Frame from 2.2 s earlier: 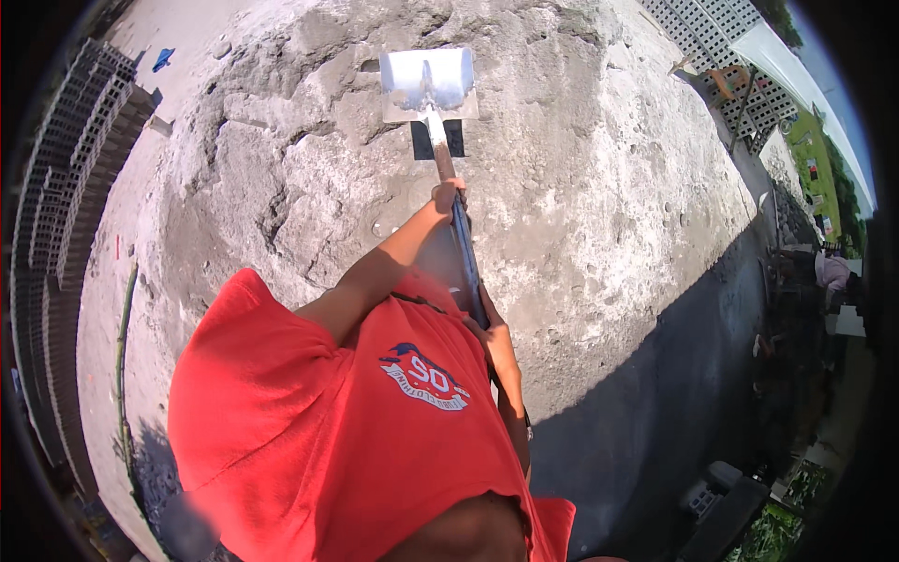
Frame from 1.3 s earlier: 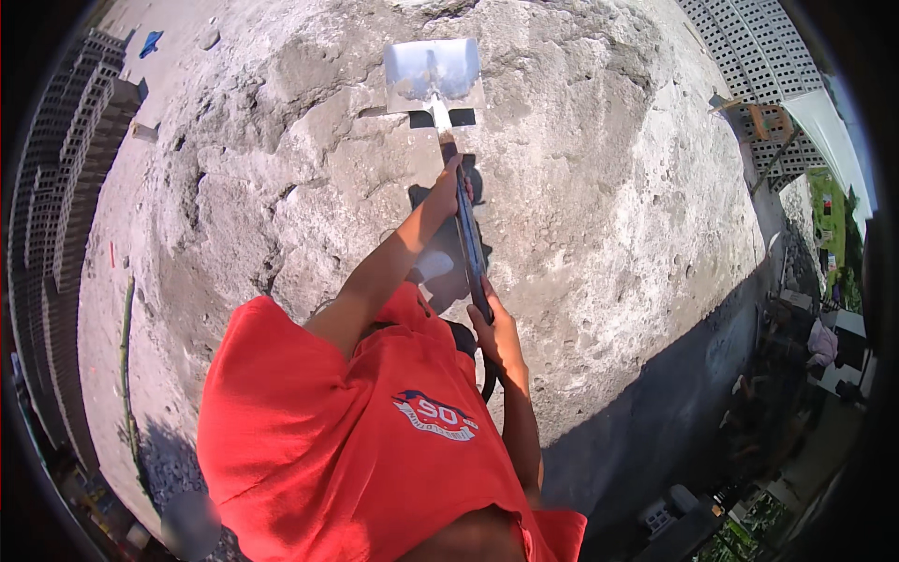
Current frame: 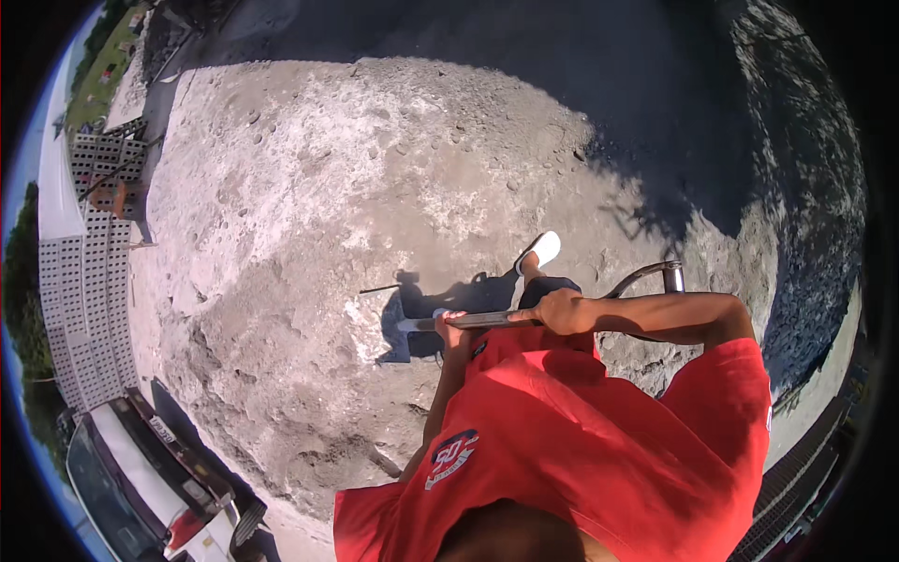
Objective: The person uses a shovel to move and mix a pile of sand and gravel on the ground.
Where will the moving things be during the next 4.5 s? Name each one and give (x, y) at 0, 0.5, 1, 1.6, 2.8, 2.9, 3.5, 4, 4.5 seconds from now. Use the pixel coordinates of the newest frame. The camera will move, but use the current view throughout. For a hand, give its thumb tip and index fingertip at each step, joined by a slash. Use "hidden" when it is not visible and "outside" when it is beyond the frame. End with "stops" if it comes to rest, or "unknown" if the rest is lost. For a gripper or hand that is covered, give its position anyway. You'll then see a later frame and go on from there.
metal shovel: (471, 320) (504, 91) (561, 14) (472, 127) (461, 451) (454, 458) (420, 493) (402, 523) (412, 514)
left hand: (445, 312)/(446, 319) (492, 93)/(490, 97) (558, 23)/(539, 22) (468, 129)/(473, 132) (446, 431)/(449, 429) (441, 435)/(445, 436) (413, 473)/(416, 471) (394, 507)/(397, 506) (405, 506)/(408, 507)
right hand: (546, 319)/(515, 318) (600, 204)/(589, 160) (609, 73)/(601, 61) (603, 105)/(566, 91) (499, 355)/(468, 365) (485, 369)/(456, 381) (440, 448)/(423, 447) (409, 506)/(393, 505) (424, 490)/(405, 500)

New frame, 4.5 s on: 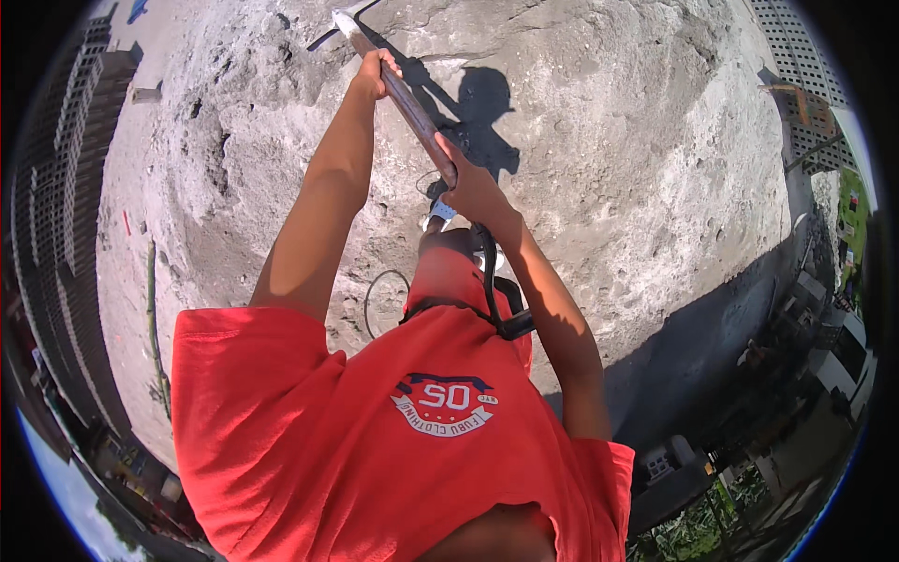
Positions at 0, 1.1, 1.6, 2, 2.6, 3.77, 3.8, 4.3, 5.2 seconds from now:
metal shovel: (391, 81) (562, 368) (576, 435) (577, 471) (588, 425) (525, 280) (524, 276) (524, 199) (453, 98)
left hand: (389, 54)/(387, 58) (564, 351)/(561, 352) (570, 427)/(570, 424) (574, 462)/(584, 460) (587, 414)/(584, 414) (531, 264)/(531, 269) (536, 260)/(534, 265) (532, 190)/(530, 195) (454, 81)/(454, 86)
right hand: (451, 187)/(448, 133) (492, 426)/(519, 420) (523, 445)/(531, 447) (562, 475)/(561, 466) (537, 462)/(536, 454) (553, 380)/(556, 357) (559, 375)/(564, 347) (572, 317)/(573, 285) (481, 209)/(493, 164)

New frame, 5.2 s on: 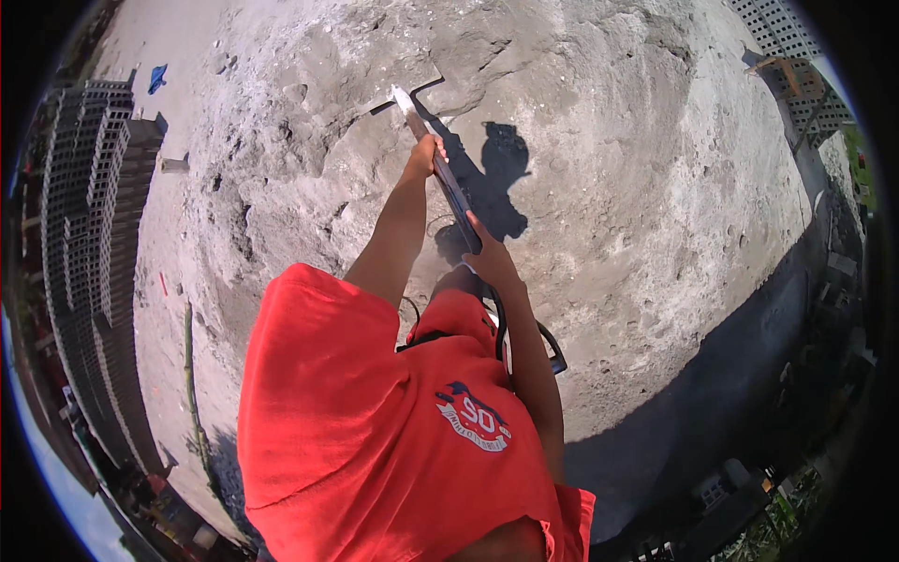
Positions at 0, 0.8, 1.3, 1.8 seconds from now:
metal shovel: (433, 155) (482, 274) (578, 385) (631, 451)
left hand: (438, 139)/(438, 143) (467, 238)/(465, 244) (570, 319)/(568, 320) (627, 436)/(626, 433)
right hand: (466, 255)/(472, 211) (564, 407)/(561, 425) (576, 481)/(565, 486) (533, 506)/(527, 504)

